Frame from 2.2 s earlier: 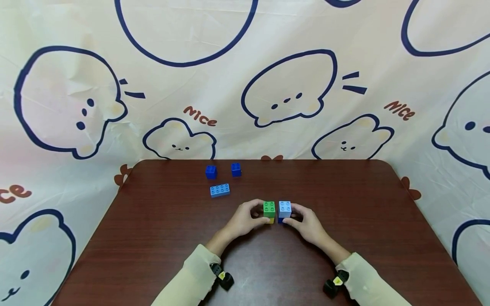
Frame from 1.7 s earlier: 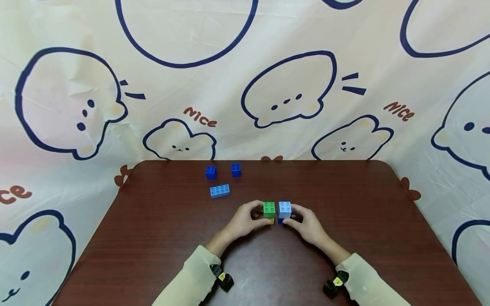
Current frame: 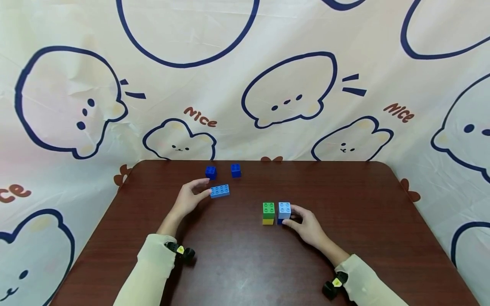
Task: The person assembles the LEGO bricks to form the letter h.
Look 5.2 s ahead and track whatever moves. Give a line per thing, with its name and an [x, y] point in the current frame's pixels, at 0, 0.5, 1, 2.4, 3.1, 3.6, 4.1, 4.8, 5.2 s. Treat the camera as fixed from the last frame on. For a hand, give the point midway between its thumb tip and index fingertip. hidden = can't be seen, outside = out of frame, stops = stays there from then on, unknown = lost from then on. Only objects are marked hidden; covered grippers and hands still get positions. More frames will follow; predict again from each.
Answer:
long light blue 2x4 brick: [220, 191] [220, 191] [220, 190] [223, 193] [239, 191] [257, 194] [271, 201] [277, 205] [276, 205]
left hand: [205, 185] [211, 189] [211, 189] [214, 191] [231, 190] [248, 193] [262, 199] [268, 203] [268, 203]

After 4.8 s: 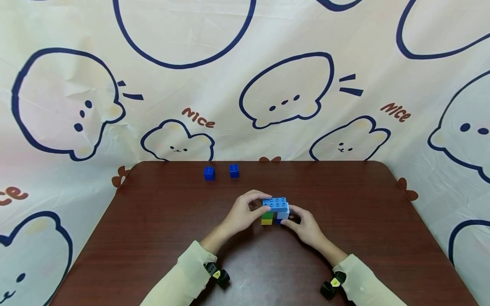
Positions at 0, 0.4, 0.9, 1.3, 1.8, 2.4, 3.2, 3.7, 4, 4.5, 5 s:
right hand: [276, 213] [276, 213] [275, 213] [276, 214] [277, 210] [274, 202] stops

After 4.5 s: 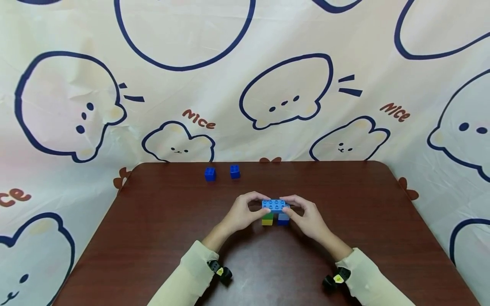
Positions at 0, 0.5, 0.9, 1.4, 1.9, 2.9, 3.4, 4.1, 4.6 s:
left hand: [265, 205] [266, 206] [266, 206] [265, 206] [265, 205] [263, 205] [242, 202] [207, 173] [203, 169]

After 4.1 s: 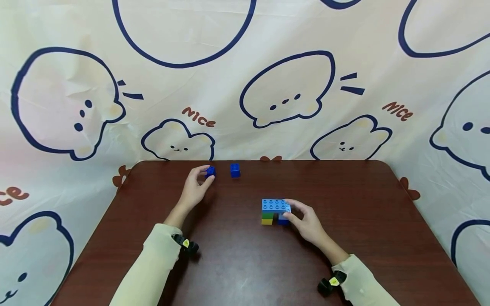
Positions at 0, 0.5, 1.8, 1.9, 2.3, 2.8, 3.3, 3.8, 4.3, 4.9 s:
dark blue 2x2 brick: [211, 173] [210, 173] [214, 178] [214, 179] [215, 180] [219, 180] [231, 181] [245, 187] [261, 194] [267, 199]
left hand: [207, 171] [203, 167] [210, 173] [210, 174] [210, 175] [215, 175] [227, 177] [242, 183] [258, 191] [264, 197]

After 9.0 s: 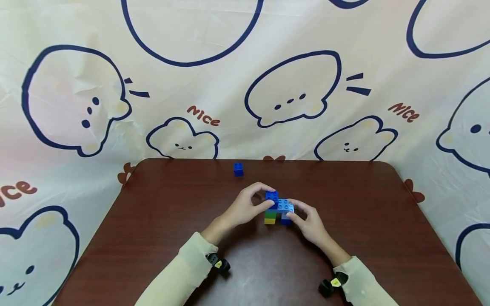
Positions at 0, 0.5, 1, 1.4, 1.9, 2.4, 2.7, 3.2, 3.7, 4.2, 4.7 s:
left hand: [269, 198] [259, 189] [242, 174] [238, 168] [238, 162] [236, 163] [235, 165] [235, 167] stops

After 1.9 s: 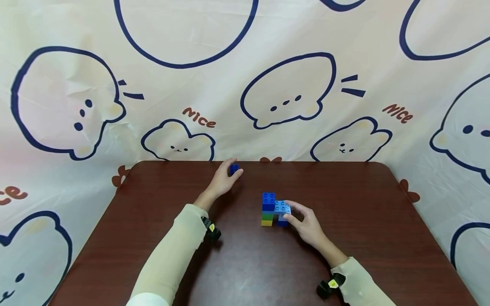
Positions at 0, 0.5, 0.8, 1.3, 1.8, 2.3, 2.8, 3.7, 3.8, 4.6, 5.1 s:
dark blue 2x2 brick: [234, 170] [234, 169] [234, 170] [236, 172] [237, 174] [235, 176] [237, 175] [252, 181] [254, 182] [267, 192] [268, 193]
left hand: [234, 164] [233, 165] [232, 167] [231, 168] [232, 170] [230, 171] [232, 171] [248, 176] [250, 177] [262, 187] [264, 189]

